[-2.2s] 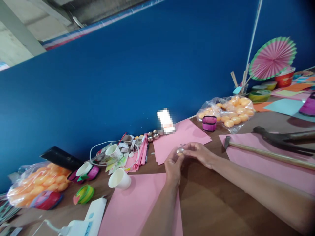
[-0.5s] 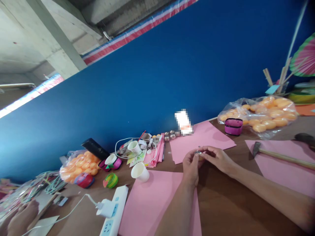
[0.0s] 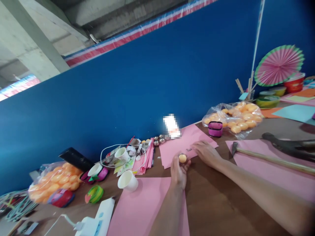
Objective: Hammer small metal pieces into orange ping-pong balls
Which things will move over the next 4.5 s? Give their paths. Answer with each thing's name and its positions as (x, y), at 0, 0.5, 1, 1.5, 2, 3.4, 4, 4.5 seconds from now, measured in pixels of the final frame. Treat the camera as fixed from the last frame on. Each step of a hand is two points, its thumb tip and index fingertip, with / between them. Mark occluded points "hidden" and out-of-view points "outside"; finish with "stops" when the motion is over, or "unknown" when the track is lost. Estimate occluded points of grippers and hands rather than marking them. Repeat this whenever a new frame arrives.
orange ping-pong ball with metal pieces: (183, 158) (187, 159) (188, 160) (188, 160) (189, 160) (187, 158) stops
left hand: (142, 157)/(145, 152) (148, 157)/(148, 152) (149, 158)/(147, 152) (149, 158)/(147, 153) (150, 158)/(147, 153) stops
right hand: (162, 150)/(157, 148) (163, 150)/(162, 153) (161, 150)/(160, 152) (159, 152)/(159, 156) (156, 155)/(155, 156) (155, 157)/(156, 161) stops

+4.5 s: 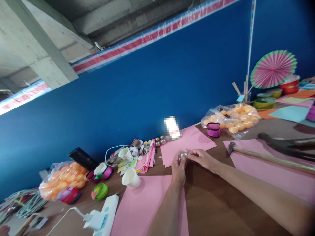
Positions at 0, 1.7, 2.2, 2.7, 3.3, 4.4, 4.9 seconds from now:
orange ping-pong ball with metal pieces: (184, 155) (185, 159) (188, 159) stops
small hammer with light wooden handle: (269, 158) (269, 158) hidden hidden (222, 169) (222, 170) (219, 173)
left hand: (151, 157)/(148, 150) (153, 158)/(147, 151) (154, 159)/(147, 150) stops

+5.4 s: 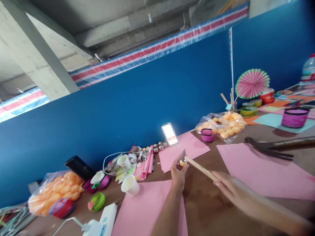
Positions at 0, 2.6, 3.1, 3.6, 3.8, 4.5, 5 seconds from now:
orange ping-pong ball with metal pieces: (183, 163) (179, 161) (175, 158) (172, 156) (171, 156) (169, 153) (169, 152)
small hammer with light wooden handle: (207, 172) (211, 141) stops
left hand: (154, 165)/(147, 155) (143, 160)/(144, 158) stops

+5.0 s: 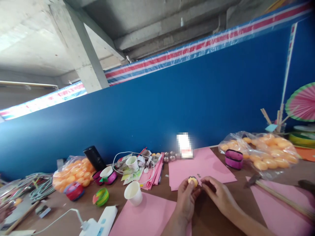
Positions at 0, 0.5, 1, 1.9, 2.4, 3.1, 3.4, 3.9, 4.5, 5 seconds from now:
orange ping-pong ball with metal pieces: (193, 182) (192, 180) (191, 180) (191, 182) (194, 184) (197, 186) (200, 190) stops
small metal piece: (201, 181) (200, 179) (198, 178) (197, 182) (201, 184) (202, 186) (207, 190) hidden hidden hidden
left hand: (158, 182)/(160, 180) (158, 182)/(160, 179) (159, 182)/(160, 179) (159, 182)/(160, 180) (160, 183)/(162, 179) (161, 184)/(158, 174) (164, 186)/(159, 175) (165, 187)/(159, 174) stops

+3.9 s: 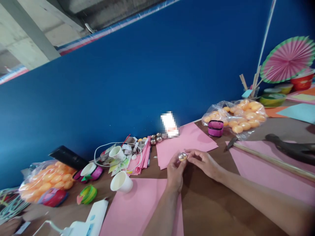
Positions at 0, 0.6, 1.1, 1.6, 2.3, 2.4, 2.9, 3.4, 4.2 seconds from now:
left hand: (152, 162)/(145, 150) (153, 162)/(147, 151) (154, 162)/(147, 151) (154, 162)/(148, 152) (154, 161)/(148, 151) (154, 162)/(148, 151) (155, 163)/(153, 154) (155, 162)/(151, 153) (153, 161)/(149, 151)

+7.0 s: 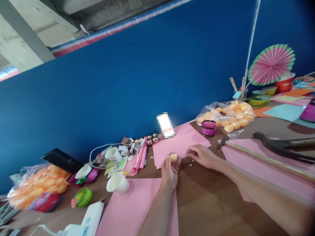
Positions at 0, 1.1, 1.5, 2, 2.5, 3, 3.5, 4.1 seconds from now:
small metal piece: (187, 153) (182, 156) (182, 155) (183, 152) (182, 154) (181, 156) hidden hidden
left hand: (135, 155)/(139, 154) (139, 157)/(139, 151) (141, 157)/(140, 151) (137, 156)/(140, 153) (140, 157)/(140, 151) (144, 158)/(142, 151) (146, 159)/(143, 150) (146, 159)/(143, 150)
right hand: (155, 155)/(153, 155) (151, 156)/(152, 157) (151, 157)/(151, 157) (152, 154)/(151, 152) (151, 154)/(152, 155) (151, 158)/(151, 159) (151, 158)/(151, 161) (151, 158)/(152, 162)

